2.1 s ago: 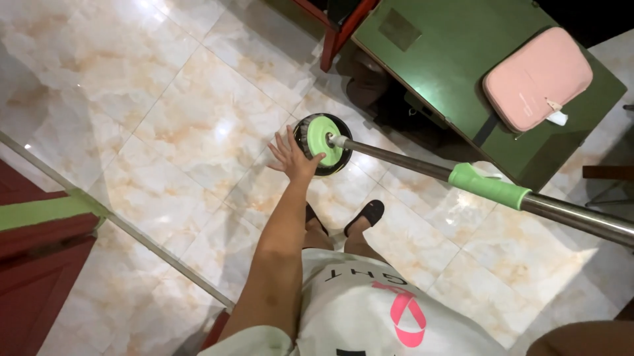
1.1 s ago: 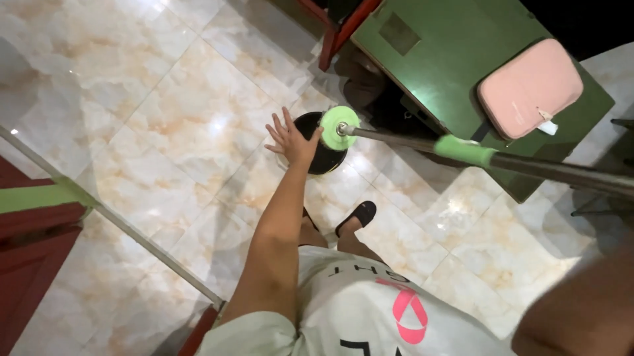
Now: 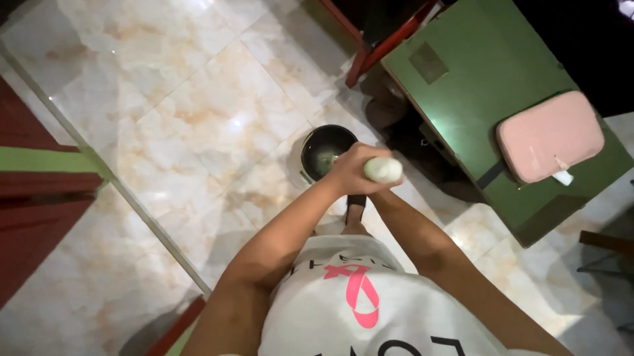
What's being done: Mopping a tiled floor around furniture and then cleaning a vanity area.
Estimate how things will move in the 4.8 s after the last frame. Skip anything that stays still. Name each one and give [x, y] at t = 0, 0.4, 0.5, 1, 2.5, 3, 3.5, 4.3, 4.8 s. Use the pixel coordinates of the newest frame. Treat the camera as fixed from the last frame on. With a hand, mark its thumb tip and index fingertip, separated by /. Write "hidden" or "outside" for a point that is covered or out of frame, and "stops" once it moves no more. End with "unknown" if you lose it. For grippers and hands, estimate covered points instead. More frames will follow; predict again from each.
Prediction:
spin mop with steel pole and green grip: [365, 166] [371, 170] [371, 167] [382, 174] [226, 105] [186, 87] [172, 81] [147, 105] [89, 104]
black bucket: [329, 153] [329, 153] [329, 153] [329, 153] [211, 126] [207, 125] [209, 124] [183, 126] [125, 126]
left hand: [401, 186]/[392, 172] [413, 182]/[398, 172] [414, 178]/[400, 169] [423, 188]/[413, 172] [263, 79]/[251, 75] [195, 47]/[181, 42] [171, 38]/[159, 36] [146, 64]/[137, 75] [80, 68]/[76, 74]
right hand: [363, 160]/[350, 157] [360, 171]/[353, 170] [360, 174]/[354, 174] [365, 182]/[363, 184] [221, 110]/[218, 106] [198, 102]/[200, 101] [190, 91]/[181, 91] [163, 124]/[156, 119] [103, 123]/[98, 121]

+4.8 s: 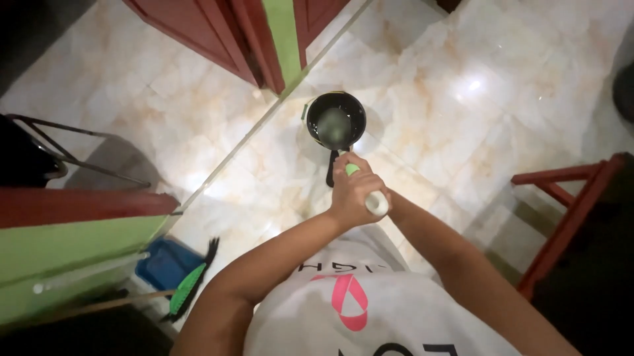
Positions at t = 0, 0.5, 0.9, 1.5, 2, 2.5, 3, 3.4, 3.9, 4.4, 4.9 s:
spin mop with steel pole and green grip: [353, 171] [362, 41] outside outside outside outside outside hidden hidden hidden hidden
black bucket: [336, 121] [331, 99] [334, 105] stops
left hand: [389, 196]/[382, 196] [394, 14]/[383, 10] outside outside outside outside [148, 9]/[134, 4] outside/[41, 0] outside outside outside
right hand: [336, 173]/[337, 169] [351, 45]/[343, 50] outside outside outside outside [155, 23]/outside [62, 4]/outside outside outside outside

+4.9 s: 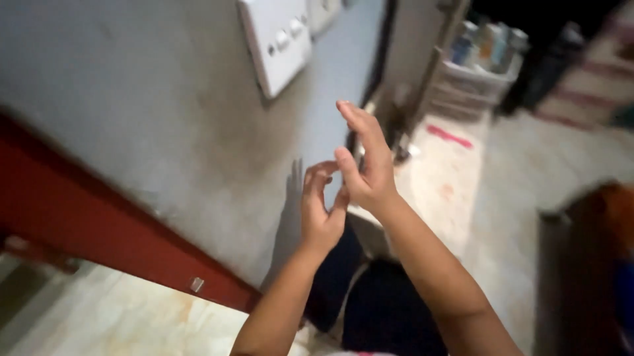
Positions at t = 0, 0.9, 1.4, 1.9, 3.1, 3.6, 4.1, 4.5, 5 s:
pink comb: [450, 136] [450, 136] [450, 136] [450, 136] [450, 136] [450, 136] [450, 136] [442, 139] [476, 162]
vanity drawer: hidden hidden hidden hidden [486, 191] [486, 191] [486, 191] [486, 191] [473, 207]
left hand: [347, 187]/[337, 167] [322, 191]/[300, 165] [304, 214]/[276, 183] [404, 263]/[389, 216] [597, 286]/[582, 248] [456, 229]/[450, 225] [455, 221]/[458, 222] [435, 234]/[429, 223] [440, 245]/[431, 230]
right hand: [341, 148]/[346, 109] [285, 111]/[290, 56] [236, 150]/[228, 102] [383, 220]/[402, 185] [604, 289]/[616, 261] [523, 205]/[515, 194] [456, 160]/[447, 150] [453, 155]/[440, 140] [483, 166]/[475, 166]

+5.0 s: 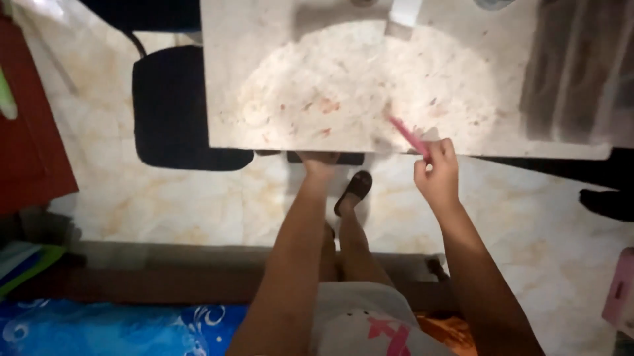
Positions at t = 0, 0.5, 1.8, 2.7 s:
pink comb: [411, 138] [323, 168] hidden hidden
vanity drawer: [332, 154] [331, 174] [341, 159] [341, 159]
white paper tag with black label: [404, 13] [404, 13] [407, 88] [24, 236]
left hand: [299, 137]/[319, 122] [301, 181]/[320, 169] [367, 162]/[379, 164] [38, 209]/[80, 192]
right hand: [423, 159]/[419, 145] [349, 178]/[339, 160] [430, 85]/[422, 75] [95, 240]/[50, 222]

